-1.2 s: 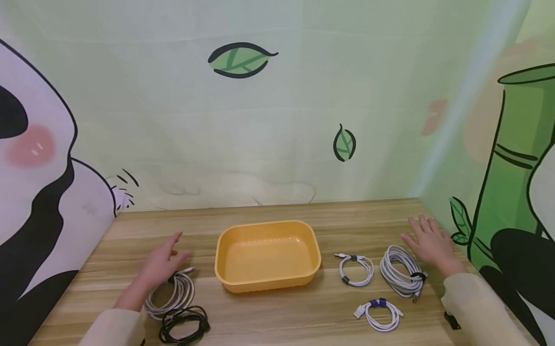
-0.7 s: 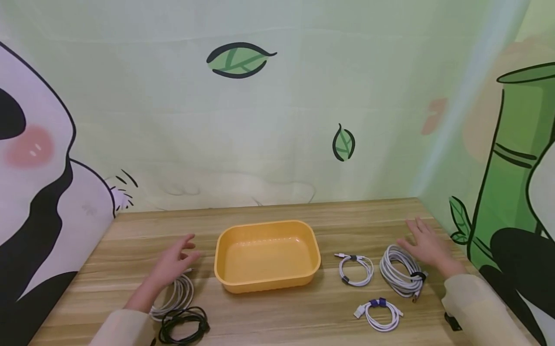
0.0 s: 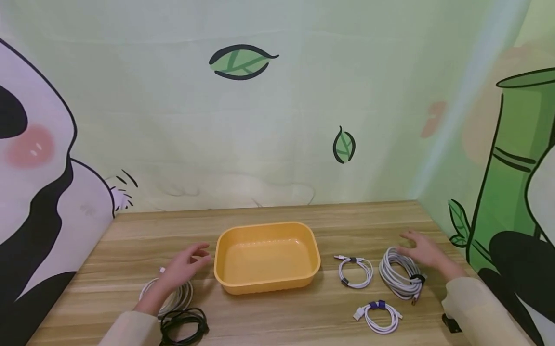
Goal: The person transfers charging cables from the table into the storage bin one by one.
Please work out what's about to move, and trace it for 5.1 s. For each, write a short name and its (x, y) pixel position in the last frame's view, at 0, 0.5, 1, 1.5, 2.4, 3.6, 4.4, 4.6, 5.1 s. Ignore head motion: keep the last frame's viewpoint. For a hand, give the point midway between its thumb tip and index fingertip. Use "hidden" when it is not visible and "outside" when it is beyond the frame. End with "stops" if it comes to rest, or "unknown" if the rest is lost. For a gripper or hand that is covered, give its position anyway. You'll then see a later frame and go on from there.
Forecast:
right hand: (385, 236) (384, 238) (384, 240) (384, 242) (385, 242) (388, 246) (387, 249) stops

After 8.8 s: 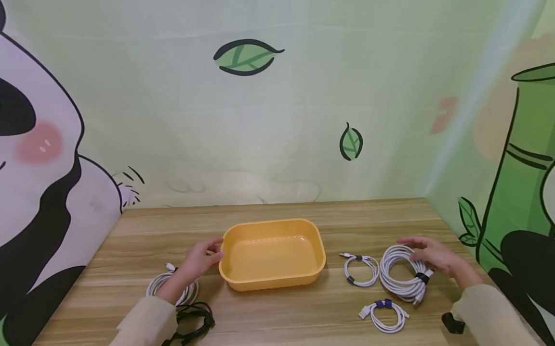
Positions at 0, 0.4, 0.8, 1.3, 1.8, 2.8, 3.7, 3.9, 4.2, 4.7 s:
large coiled white cable with black strap: (404, 272) (403, 272) (403, 272) (403, 272) (400, 265) (381, 246) (356, 240) (350, 240) (340, 241) (328, 240)
right hand: (390, 244) (388, 245) (388, 245) (390, 245) (390, 239) (374, 223) (351, 217) (346, 217) (337, 218) (327, 218)

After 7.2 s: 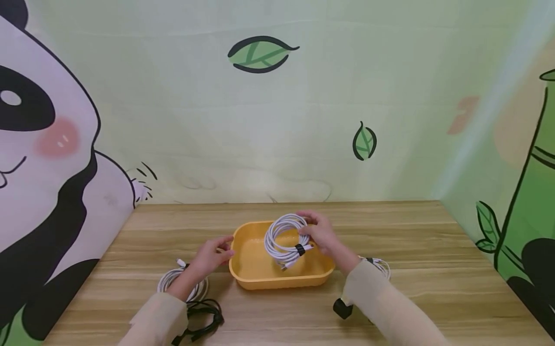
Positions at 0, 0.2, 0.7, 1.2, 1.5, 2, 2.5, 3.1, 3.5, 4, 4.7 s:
large coiled white cable with black strap: (287, 239) (285, 240) (278, 243) (270, 247) (266, 248) (260, 251) (257, 254) stops
right hand: (293, 219) (291, 220) (285, 223) (277, 227) (274, 229) (268, 230) (265, 233) (264, 234) (264, 234) (265, 234) (267, 227)

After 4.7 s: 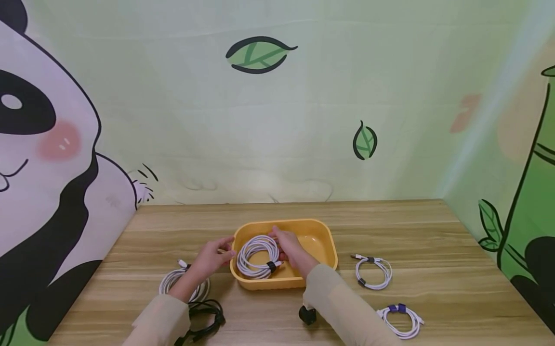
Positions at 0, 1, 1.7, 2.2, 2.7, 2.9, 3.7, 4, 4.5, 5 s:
right hand: (268, 227) (274, 227) (279, 224) (288, 219) (300, 217) (304, 217) (327, 219) (334, 223) (341, 229) (350, 233)

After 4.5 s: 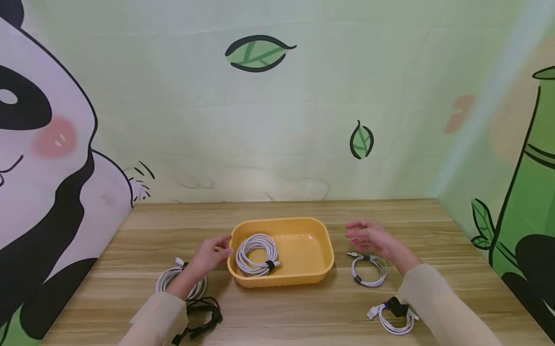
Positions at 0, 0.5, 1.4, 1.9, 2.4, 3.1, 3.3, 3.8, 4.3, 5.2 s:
right hand: (338, 227) (346, 232) (350, 235) (352, 240) (351, 247) (352, 251) (352, 252) (353, 252) (353, 251) (355, 247)

